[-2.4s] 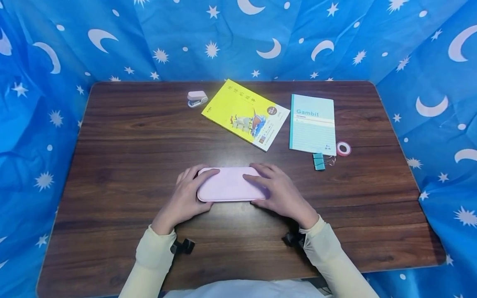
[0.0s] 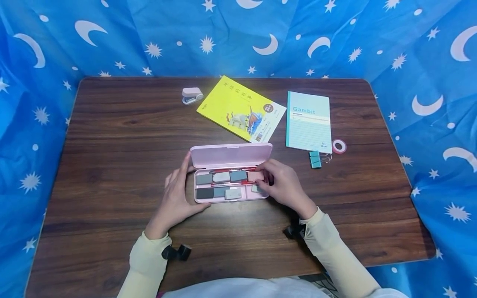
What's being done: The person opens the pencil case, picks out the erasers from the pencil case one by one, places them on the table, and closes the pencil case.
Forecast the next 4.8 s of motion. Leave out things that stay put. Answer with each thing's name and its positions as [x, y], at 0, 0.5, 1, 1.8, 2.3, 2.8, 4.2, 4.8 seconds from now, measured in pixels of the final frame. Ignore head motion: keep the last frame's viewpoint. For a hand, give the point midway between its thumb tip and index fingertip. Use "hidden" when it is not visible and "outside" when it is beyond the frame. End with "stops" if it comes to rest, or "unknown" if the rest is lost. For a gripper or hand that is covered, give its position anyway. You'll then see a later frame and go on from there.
pink eraser: [256, 175] [283, 170] [291, 171] stops
blue-gray eraser: [238, 175] [238, 175] [238, 175] [238, 175] [238, 176] [240, 176] [275, 171] hidden
right hand: [261, 176] [287, 171] [298, 171] [280, 169] [244, 175] [246, 177] [279, 171] [250, 172]

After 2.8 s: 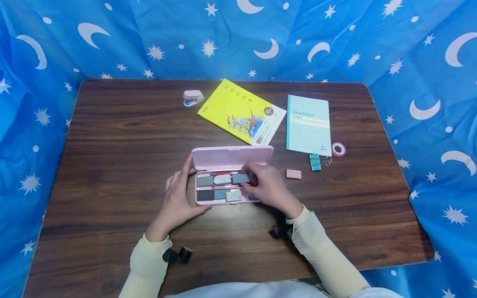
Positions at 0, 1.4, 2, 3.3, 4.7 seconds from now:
blue-gray eraser: [241, 178] [276, 173] hidden hidden [276, 173]
white rounded eraser: [222, 179] [222, 179] [222, 179] [258, 175] hidden
right hand: [246, 178] [280, 173] [251, 174] [264, 176] [271, 190]

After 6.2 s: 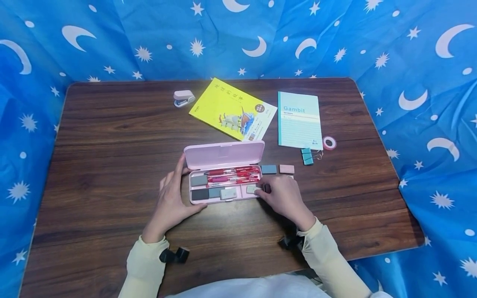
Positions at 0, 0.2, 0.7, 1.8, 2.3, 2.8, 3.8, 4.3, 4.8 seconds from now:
pale green eraser: [253, 189] [254, 188] [274, 183] hidden [271, 180] stops
white rectangular eraser: [228, 193] [228, 193] [228, 193] [228, 193] [226, 193] [226, 194] [287, 191] stops
right hand: [260, 189] [262, 188] [282, 182] [249, 185] [236, 191] [234, 192] [296, 188] stops

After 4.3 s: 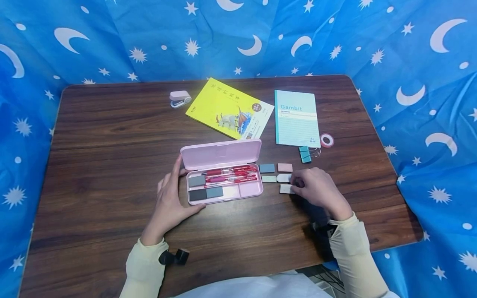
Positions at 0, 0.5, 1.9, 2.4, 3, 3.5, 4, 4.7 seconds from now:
gray-green eraser: [215, 192] [215, 192] [214, 194] [213, 195] [235, 187] [270, 191] stops
right hand: [295, 186] [294, 186] [227, 195] [223, 193] [246, 185] [280, 187] [279, 185] [222, 183]

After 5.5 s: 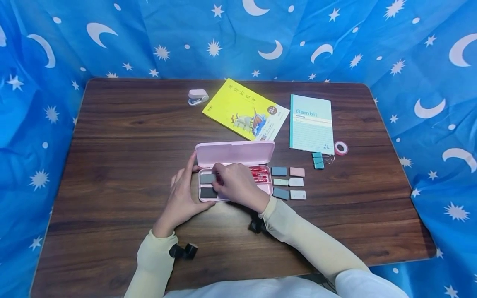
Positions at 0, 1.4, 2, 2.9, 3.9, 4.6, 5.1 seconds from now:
gray eraser: [207, 178] [300, 207] stops
black eraser: [209, 193] [209, 193] [209, 193] [208, 192] [251, 185] [281, 207] [283, 207]
right hand: [218, 178] [309, 210] [288, 197] [220, 193] [261, 186] [289, 207] [287, 186]

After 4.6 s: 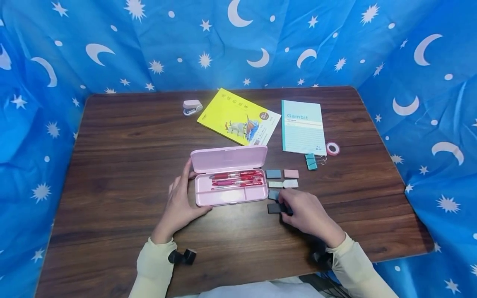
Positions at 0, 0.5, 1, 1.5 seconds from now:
left hand: [205, 185] [201, 176] [210, 175] [215, 195]
right hand: [283, 208] [280, 186] [263, 168] [255, 196]

